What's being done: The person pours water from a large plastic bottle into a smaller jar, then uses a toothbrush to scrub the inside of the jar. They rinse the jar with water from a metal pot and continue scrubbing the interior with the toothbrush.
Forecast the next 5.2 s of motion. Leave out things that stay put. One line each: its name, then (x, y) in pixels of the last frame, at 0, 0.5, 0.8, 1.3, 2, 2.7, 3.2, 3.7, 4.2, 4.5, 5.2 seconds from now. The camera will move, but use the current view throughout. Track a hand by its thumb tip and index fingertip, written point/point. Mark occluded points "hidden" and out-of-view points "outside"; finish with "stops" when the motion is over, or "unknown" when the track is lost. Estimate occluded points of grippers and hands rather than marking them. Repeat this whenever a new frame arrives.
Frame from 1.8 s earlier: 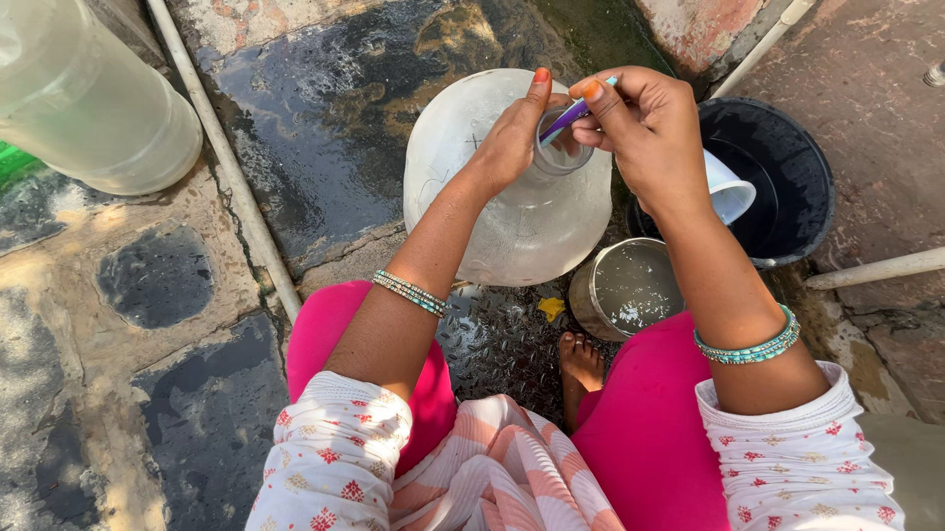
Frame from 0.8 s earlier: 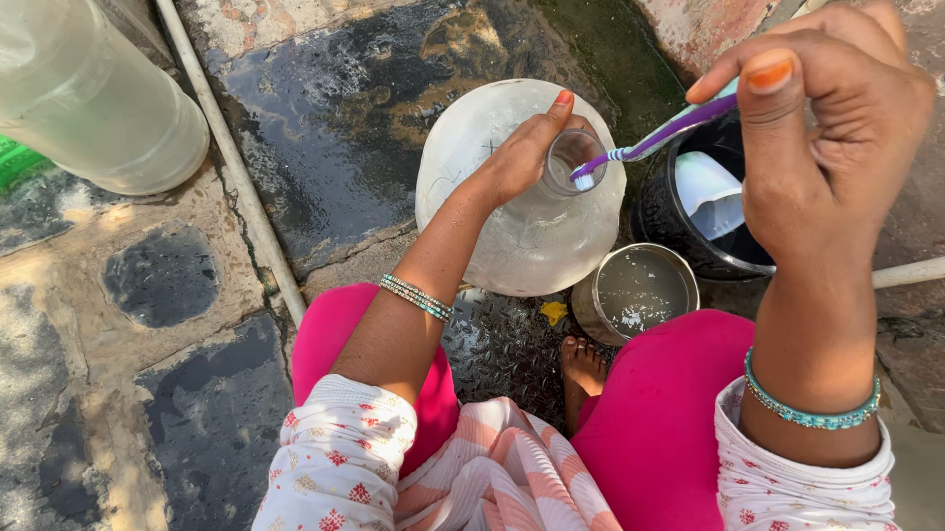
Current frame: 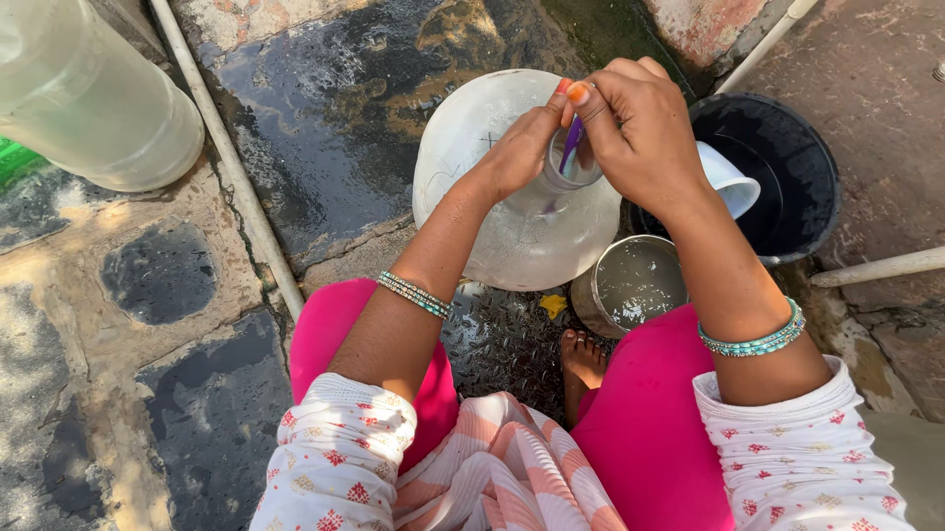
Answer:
large translucent plastic water jug: (518, 183) (524, 180) (518, 175) (520, 181) (521, 173) (536, 175) stops
purple toothbrush: (573, 136) (581, 128) (597, 108) (581, 135) (635, 119) (617, 113) (590, 121) (662, 100) (636, 117) (612, 126) (605, 135)
left hand: (560, 95)/(583, 127) (562, 98)/(582, 124) (596, 165)/(566, 100) (555, 213)/(583, 109) (565, 199)/(585, 116) (546, 212)/(570, 114) (540, 200)/(564, 114) (534, 230)/(571, 117) (538, 225)/(565, 112) (546, 222)/(567, 119) (573, 208)/(565, 126)
right hand: (570, 84)/(576, 104) (580, 78)/(582, 113) (627, 58)/(600, 94) (584, 89)/(580, 117) (697, 44)/(667, 91) (647, 60)/(619, 87) (596, 99)/(594, 107) (746, 15)/(700, 56) (685, 55)/(651, 96) (641, 80)/(626, 116) (622, 90)/(610, 119)

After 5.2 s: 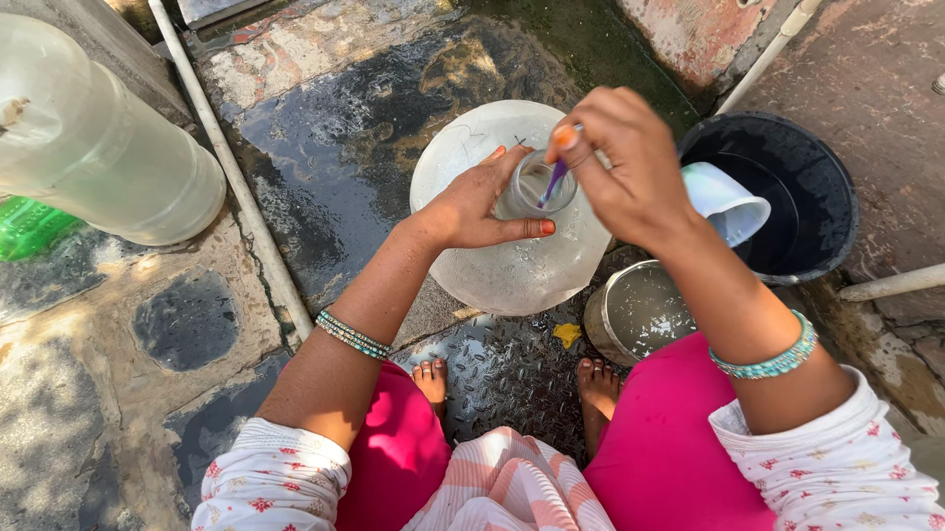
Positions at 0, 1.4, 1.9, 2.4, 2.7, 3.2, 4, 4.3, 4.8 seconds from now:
large translucent plastic water jug: (512, 207) (528, 220) (519, 207) (524, 234) (523, 212) (510, 213) (522, 225) (523, 214) (508, 221)
purple toothbrush: (560, 170) (558, 205) (582, 155) (570, 207) (565, 165) (566, 165) (572, 164) stops
left hand: (550, 237)/(540, 159) (571, 268)/(573, 176) (577, 233)/(548, 152) (523, 268)/(566, 184) (565, 225)/(536, 143) (539, 234)/(541, 141) (545, 259)/(550, 204) (557, 245)/(551, 152) (539, 243)/(552, 156)
right hand: (566, 130)/(567, 154) (541, 172)/(556, 187) (616, 114)/(591, 137) (572, 179)/(571, 196) (568, 128)/(563, 149) (590, 122)/(571, 152) (524, 195)/(542, 189) (580, 102)/(576, 144) (594, 112)/(577, 152)

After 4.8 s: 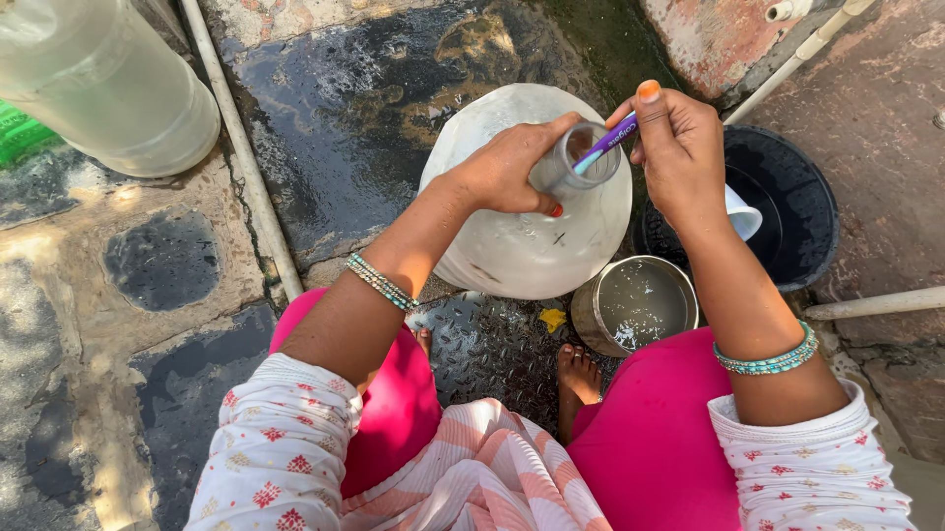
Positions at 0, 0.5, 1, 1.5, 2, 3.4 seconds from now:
large translucent plastic water jug: (529, 190) (541, 219) (543, 194) (534, 199) (536, 185) (542, 177)
purple toothbrush: (611, 139) (615, 132) (618, 125) (592, 185) (587, 165) (667, 271)
left hand: (556, 216)/(583, 129) (540, 247)/(565, 209) (596, 211)/(589, 126) (542, 243)/(581, 180) (547, 229)/(586, 139) (557, 203)/(585, 109)
right hand: (642, 85)/(613, 127) (557, 196)/(579, 185) (647, 71)/(621, 111) (589, 149)/(596, 174) (594, 128)/(590, 147) (652, 241)/(662, 231)

